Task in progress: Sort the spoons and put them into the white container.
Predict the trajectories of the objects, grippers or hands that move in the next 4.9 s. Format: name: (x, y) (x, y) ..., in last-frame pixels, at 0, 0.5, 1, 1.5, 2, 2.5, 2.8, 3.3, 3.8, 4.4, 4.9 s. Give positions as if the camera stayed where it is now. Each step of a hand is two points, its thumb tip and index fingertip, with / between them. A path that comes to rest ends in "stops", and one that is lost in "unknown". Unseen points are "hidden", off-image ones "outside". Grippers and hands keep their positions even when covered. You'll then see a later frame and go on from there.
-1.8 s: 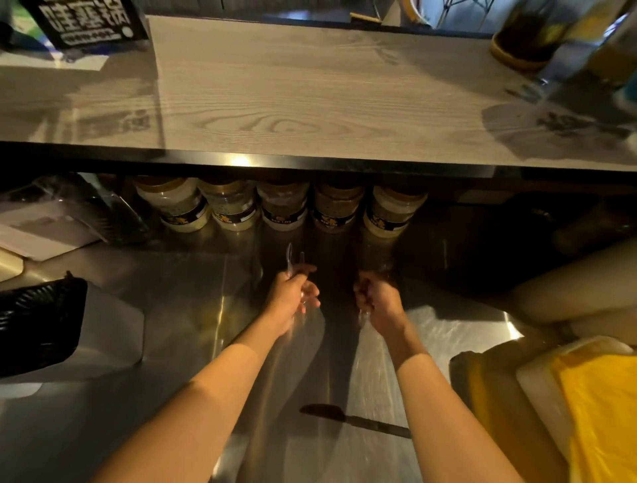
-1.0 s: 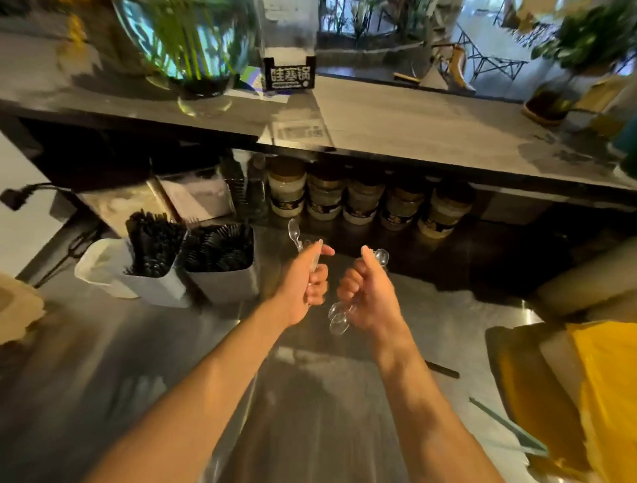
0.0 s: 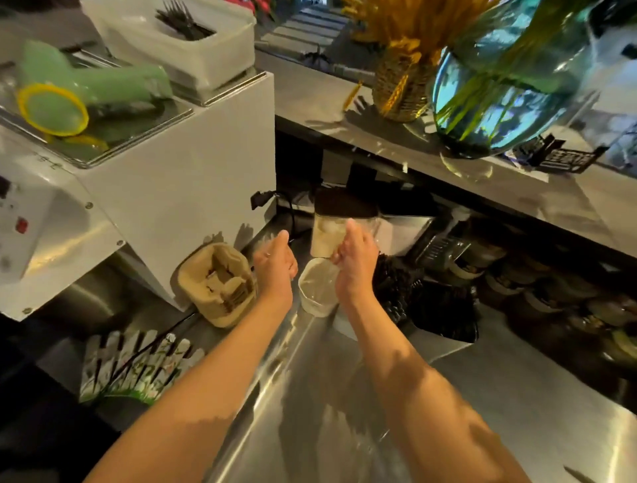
black plastic knife: (578, 476) (578, 476) (578, 476) (578, 476) (578, 476) (578, 476) (578, 476) (578, 476) (578, 476) (578, 476) outside
left hand: (286, 236)/(283, 261) (312, 234)/(323, 249) (302, 246)/(316, 237) (306, 255)/(318, 255) (334, 239)/(342, 250) (338, 253)/(339, 243) (341, 267)/(338, 255) (343, 242)/(361, 238) (573, 367)/(592, 373) outside outside
right hand: (344, 224)/(348, 242) (337, 225)/(334, 237) (337, 244)/(326, 241) (333, 258)/(327, 250) (366, 228)/(355, 217) (369, 240)/(361, 228) (371, 244)/(361, 231) (393, 258)/(378, 247) outside/(611, 399) outside outside

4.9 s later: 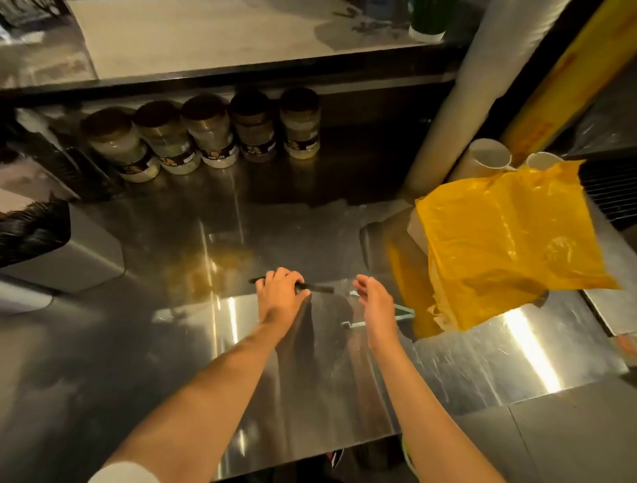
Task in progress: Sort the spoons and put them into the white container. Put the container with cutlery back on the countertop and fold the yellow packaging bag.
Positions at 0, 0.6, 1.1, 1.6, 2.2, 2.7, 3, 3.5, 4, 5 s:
black plastic knife: (296, 285) (282, 269) (94, 255) outside outside outside hidden hidden hidden hidden
small white container: outside outside outside outside outside outside outside outside outside (73, 121)
left hand: (307, 286)/(302, 280) (273, 277)/(269, 280) outside outside outside outside outside outside outside outside/(71, 88)
right hand: (368, 281)/(356, 277) (286, 254)/(281, 264) (100, 272)/(88, 272) outside outside outside outside outside outside (74, 79)/(49, 21)

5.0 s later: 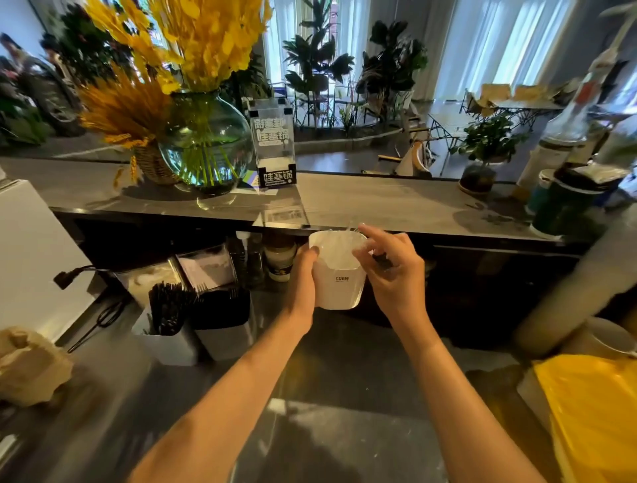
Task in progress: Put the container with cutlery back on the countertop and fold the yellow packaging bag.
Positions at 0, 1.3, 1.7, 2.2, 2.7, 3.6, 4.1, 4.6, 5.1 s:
small white container: (337, 269) (322, 181) (312, 182) stops
light gray container of black knives: (168, 326) (168, 326) (168, 326) (168, 326) (168, 326) (168, 324) (171, 340) (156, 334) (183, 280)
left hand: (315, 243)/(329, 245) (298, 159)/(313, 168) (290, 171)/(307, 171) (250, 179)/(260, 171) (136, 261)/(156, 254) (109, 307)/(141, 309) (125, 326)/(149, 323) (105, 317)/(133, 306) (121, 248)/(155, 242)
right hand: (357, 253)/(360, 228) (339, 157)/(328, 162) (332, 160)/(322, 160) (295, 181)/(299, 167) (189, 277)/(182, 267) (177, 317)/(175, 319) (179, 325)/(185, 334) (163, 319)/(167, 320) (204, 259)/(183, 261)

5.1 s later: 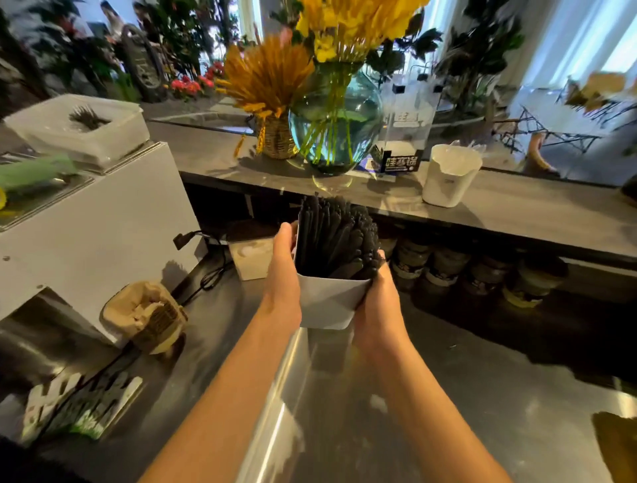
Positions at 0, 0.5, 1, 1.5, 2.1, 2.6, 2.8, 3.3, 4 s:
light gray container of black knives: (333, 266) (501, 233) (600, 192) (552, 183) (523, 168) (516, 170) stops
left hand: (292, 226)/(318, 224) (511, 162)/(484, 180) (618, 124)/(624, 153) (559, 129)/(529, 154) (502, 168)/(491, 172) (493, 167)/(510, 174) (460, 173)/(476, 178) (321, 259)/(313, 252) (309, 280)/(323, 290)
right hand: (368, 249)/(340, 247) (575, 207)/(526, 209) outside (610, 158)/(570, 159) (563, 163)/(533, 166) (554, 178)/(552, 161) (509, 195)/(502, 179) (373, 291)/(380, 285) (358, 294)/(347, 292)

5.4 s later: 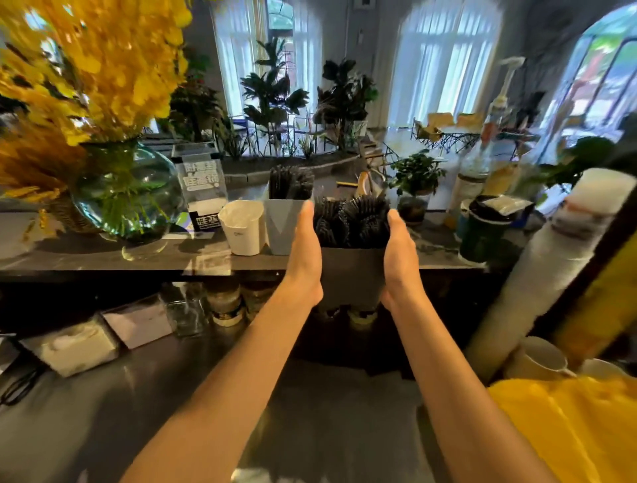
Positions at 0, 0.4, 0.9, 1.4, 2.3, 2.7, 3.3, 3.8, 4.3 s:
dark gray container of black forks: (352, 254) (355, 220) stops
yellow packaging bag: (526, 405) (526, 405) (526, 405) (526, 405) (526, 405) (544, 448) (471, 371) (324, 324) (267, 337)
left hand: (310, 196)/(316, 204) (328, 183)/(325, 186) (332, 209)/(328, 220) (389, 277)/(396, 271) outside (581, 480)/(527, 469) (517, 367)/(501, 350) (217, 299)/(224, 304) (108, 326)/(136, 338)
right hand: (388, 203)/(380, 207) (383, 188)/(373, 194) (379, 204)/(381, 206) (428, 285)/(426, 272) outside outside (605, 418)/(586, 411) (421, 385)/(424, 360) (344, 377)/(354, 365)

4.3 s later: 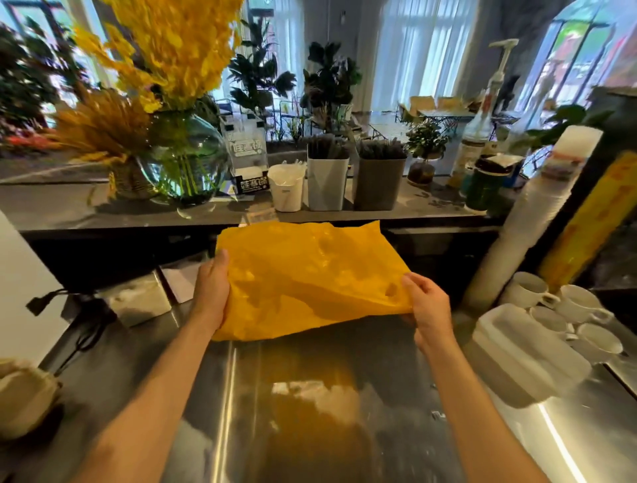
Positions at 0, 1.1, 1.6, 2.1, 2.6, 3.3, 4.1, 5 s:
yellow packaging bag: (311, 280) (395, 321) (372, 286) (373, 274) (372, 259) (373, 267) (350, 267) (359, 283)
left hand: (225, 247)/(243, 258) (337, 222)/(329, 227) (293, 201)/(301, 225) (316, 178)/(299, 177) (358, 178)/(360, 201) (287, 171)/(281, 207) (238, 180)/(232, 213) (371, 254)/(342, 242)
right hand: (399, 281)/(403, 276) (425, 221)/(428, 199) (451, 220)/(445, 218) (441, 193)/(428, 209) (403, 236)/(387, 247) (402, 263)/(401, 235) (420, 248)/(423, 245) (411, 180)/(405, 173)

